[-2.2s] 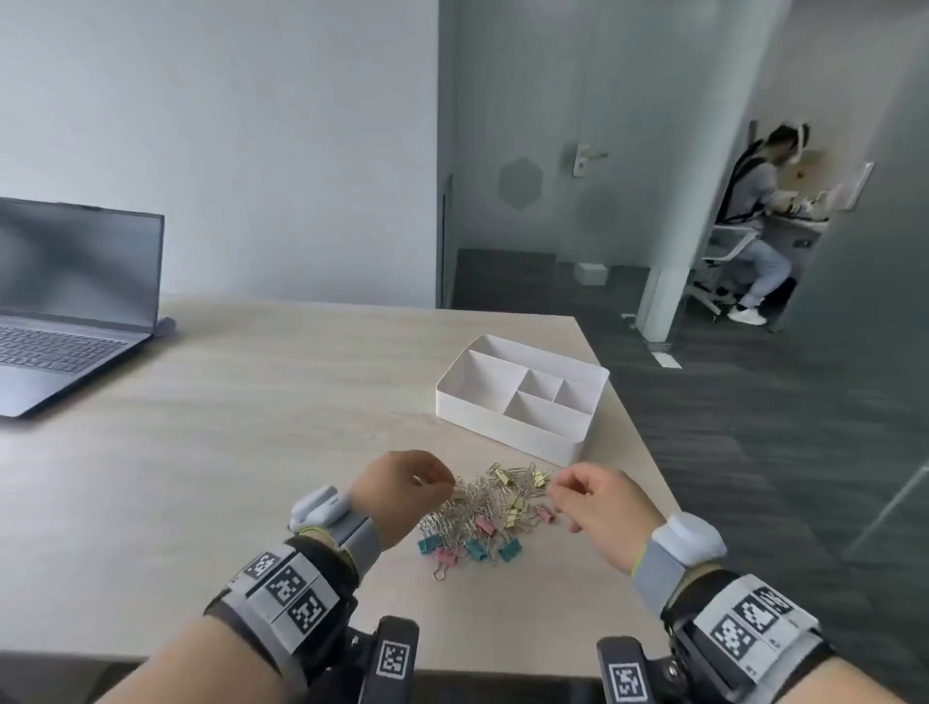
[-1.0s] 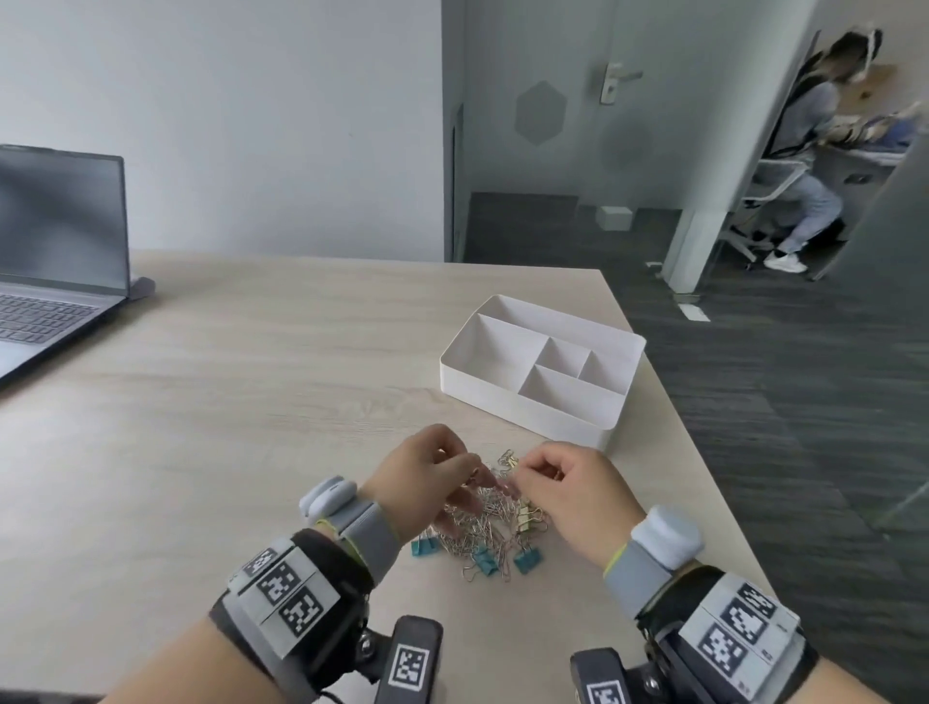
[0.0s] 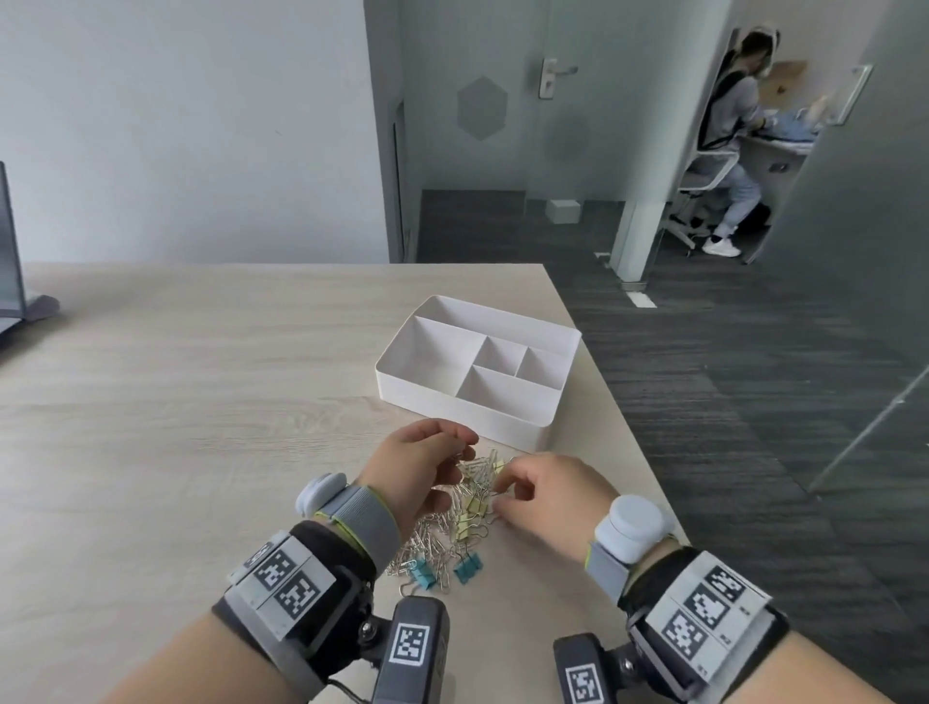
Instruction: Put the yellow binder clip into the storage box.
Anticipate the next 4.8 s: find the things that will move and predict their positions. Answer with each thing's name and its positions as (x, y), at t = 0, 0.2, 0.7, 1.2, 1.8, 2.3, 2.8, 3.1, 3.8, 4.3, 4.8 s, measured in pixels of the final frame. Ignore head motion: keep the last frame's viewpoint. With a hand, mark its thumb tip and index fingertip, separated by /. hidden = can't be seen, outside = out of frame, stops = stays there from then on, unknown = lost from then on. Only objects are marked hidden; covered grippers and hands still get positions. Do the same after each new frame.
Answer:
blue binder clip: (528, 489) (528, 489) (528, 489) (528, 489) (541, 468) (541, 369) hidden hidden hidden hidden hidden
left hand: (462, 445)/(475, 440) (472, 442)/(475, 444) (513, 439)/(510, 446) (495, 330)/(511, 336) (504, 354)/(518, 354) (508, 359)/(523, 358) (508, 354)/(519, 340) (517, 362)/(511, 340) (494, 365)/(502, 365) (414, 490)/(401, 477) (396, 482)/(403, 481)
right hand: (494, 500)/(493, 490) (508, 506)/(499, 499) (515, 438)/(505, 436) (538, 449)/(531, 447) (556, 455)/(542, 453) (559, 361)/(544, 358) (558, 365)/(548, 364) (556, 374)/(548, 376) (540, 416)/(537, 424) (514, 462)/(499, 464) (494, 465)/(489, 464)

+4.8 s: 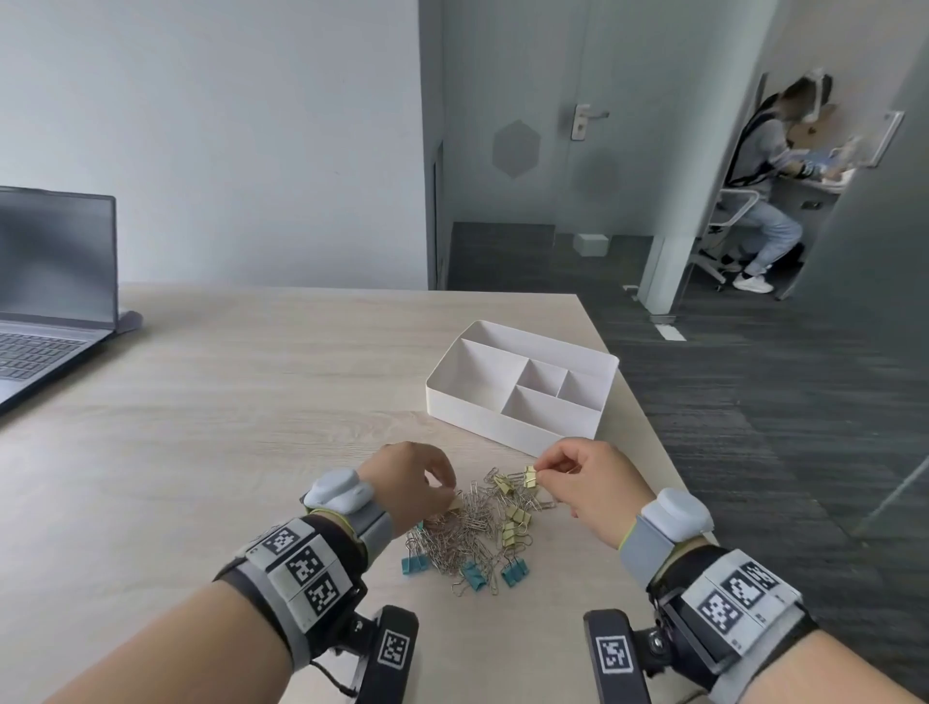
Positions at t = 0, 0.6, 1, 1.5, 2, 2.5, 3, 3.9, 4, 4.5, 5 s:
yellow binder clips: (515, 508) (512, 486) (508, 483) (490, 476) (505, 483) (484, 467) (510, 509) (511, 448) (502, 454) (476, 477) (470, 475)
left hand: (449, 489)/(456, 487) (473, 476)/(476, 480) (466, 476)/(458, 474) (481, 479)/(479, 473) (463, 469)/(471, 467) (483, 454)/(488, 449) (487, 450)/(490, 457) (483, 439)/(493, 445) (485, 448)/(500, 449) (487, 447)/(494, 457) (465, 432)/(486, 453)
right hand: (540, 477)/(536, 476) (524, 477)/(520, 474) (523, 477)/(518, 473) (492, 487)/(483, 465) (506, 488)/(502, 479) (510, 464)/(504, 439) (517, 505)/(519, 506) (535, 450)/(533, 449) (523, 448)/(521, 449) (519, 472)/(522, 474) (521, 465)/(522, 461)

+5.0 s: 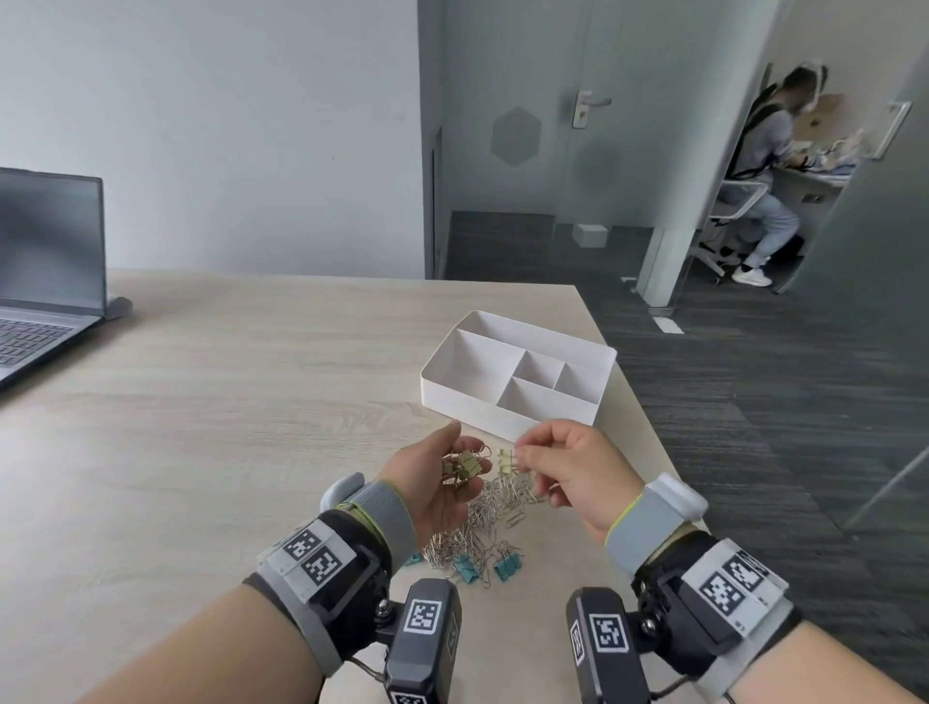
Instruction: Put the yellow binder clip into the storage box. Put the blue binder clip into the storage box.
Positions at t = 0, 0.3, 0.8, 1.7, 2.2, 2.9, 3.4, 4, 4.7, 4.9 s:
yellow binder clips: (464, 467) (502, 455) (559, 347) hidden hidden hidden hidden hidden hidden hidden
teal binder clips: (467, 568) (467, 568) (467, 568) (467, 568) (467, 568) (467, 568) (467, 568) (410, 482) (406, 505) (370, 501)
left hand: (460, 424)/(481, 445) (520, 414)/(531, 431) (566, 330)/(564, 339) (601, 344)/(572, 356) (480, 419)/(479, 421) (435, 512)/(424, 499) (377, 457)/(384, 463) (414, 477)/(394, 492) (426, 453)/(441, 470) (397, 462)/(403, 474)
right hand: (517, 457)/(517, 453) (514, 437)/(519, 436) (588, 400)/(578, 416) (614, 421)/(608, 432) (518, 492)/(520, 495) (494, 518)/(507, 521) (479, 519)/(479, 537) (467, 547)/(489, 548) (428, 461)/(429, 480) (411, 499)/(420, 497)

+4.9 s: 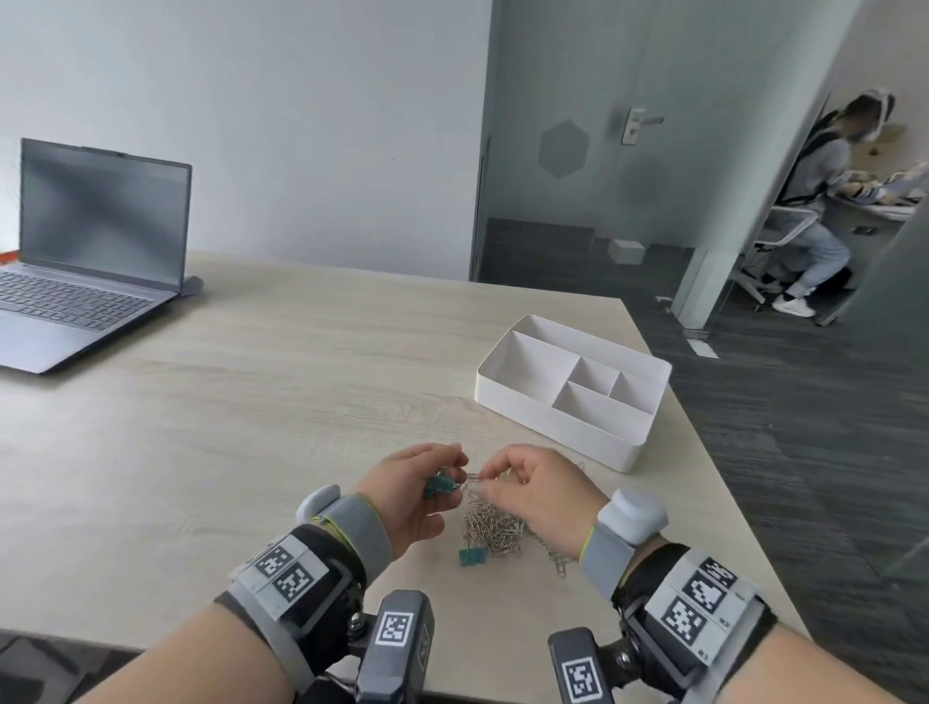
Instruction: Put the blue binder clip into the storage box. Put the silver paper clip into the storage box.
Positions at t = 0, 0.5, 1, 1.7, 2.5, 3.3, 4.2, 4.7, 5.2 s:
white storage box: (572, 390) (572, 390) (572, 390) (564, 384) (572, 382) (566, 384) (549, 391) stops
teal binder clips: (440, 483) (452, 494) (533, 484) (538, 413) hidden hidden (597, 419) stops
pile of silver paper clips: (498, 525) (498, 525) (498, 525) (498, 525) (498, 525) (498, 525) (498, 525) (520, 511) (517, 507)
left hand: (461, 450)/(467, 462) (460, 440)/(465, 470) (536, 427)/(556, 462) (551, 383)/(554, 388) (615, 392)/(615, 397) (630, 423)/(624, 434) (515, 427)/(521, 404) (520, 495)/(496, 460) (519, 519)/(515, 484)
right hand: (476, 485)/(483, 485) (472, 495)/(476, 500) (552, 433)/(525, 418) (609, 425)/(592, 416) (649, 405)/(635, 396) (653, 430)/(641, 426) (641, 439)/(623, 429) (560, 481)/(571, 460) (528, 511)/(527, 483)

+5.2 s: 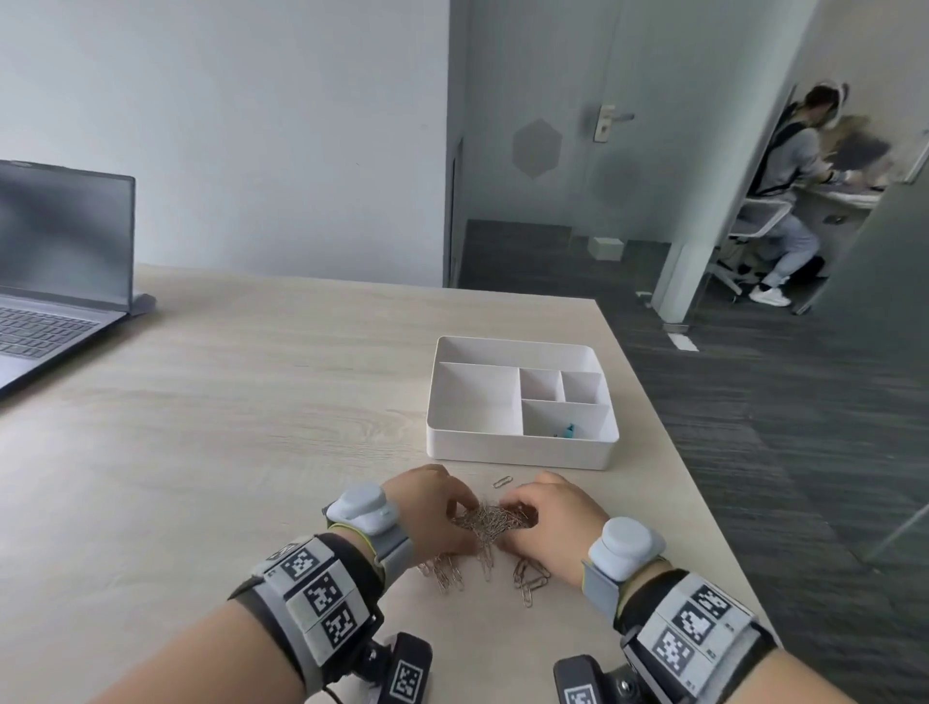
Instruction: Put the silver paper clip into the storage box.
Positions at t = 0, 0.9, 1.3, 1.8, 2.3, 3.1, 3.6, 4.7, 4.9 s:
left hand: (483, 546)/(481, 506) (483, 420)/(483, 416) (485, 410)/(481, 411) (469, 433)/(469, 439) (460, 496)/(454, 485) (454, 570)/(451, 502) (482, 569)/(487, 504) (478, 436)/(484, 431) (484, 393)/(487, 390)
right hand: (494, 536)/(494, 504) (523, 496)/(521, 491) (524, 496)/(521, 489) (522, 469)/(520, 465) (483, 407)/(480, 408) (542, 490)/(532, 479) (490, 556)/(491, 510) (517, 509)/(520, 503) (519, 512)/(521, 508)

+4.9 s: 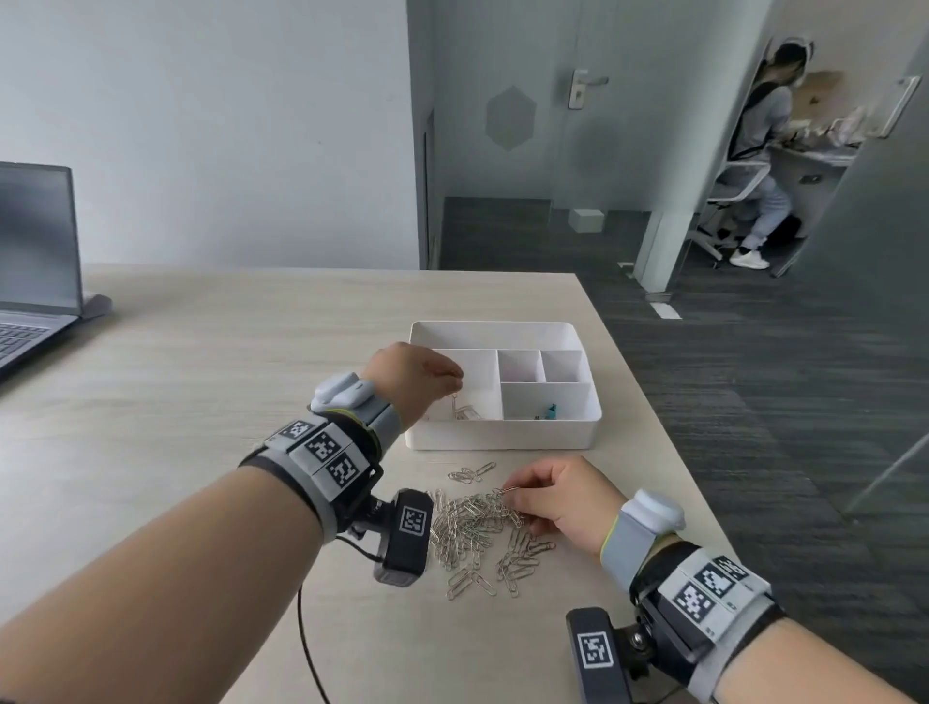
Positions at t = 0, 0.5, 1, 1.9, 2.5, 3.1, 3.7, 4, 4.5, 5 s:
left hand: (459, 379)/(463, 375) (457, 392)/(462, 396) (446, 442)/(446, 442) (459, 559)/(451, 493) (480, 574)/(469, 486) (468, 535)/(471, 514) (456, 453)/(458, 447) (459, 383)/(458, 377) (460, 406)/(460, 404) (450, 397)/(454, 406)
right hand: (502, 499)/(503, 495) (501, 495)/(505, 492) (482, 400)/(483, 398) (502, 479)/(497, 470) (472, 539)/(460, 483) (488, 528)/(480, 517) (499, 501)/(499, 490) (497, 499)/(497, 491) (498, 497)/(498, 490) (504, 467)/(504, 460)

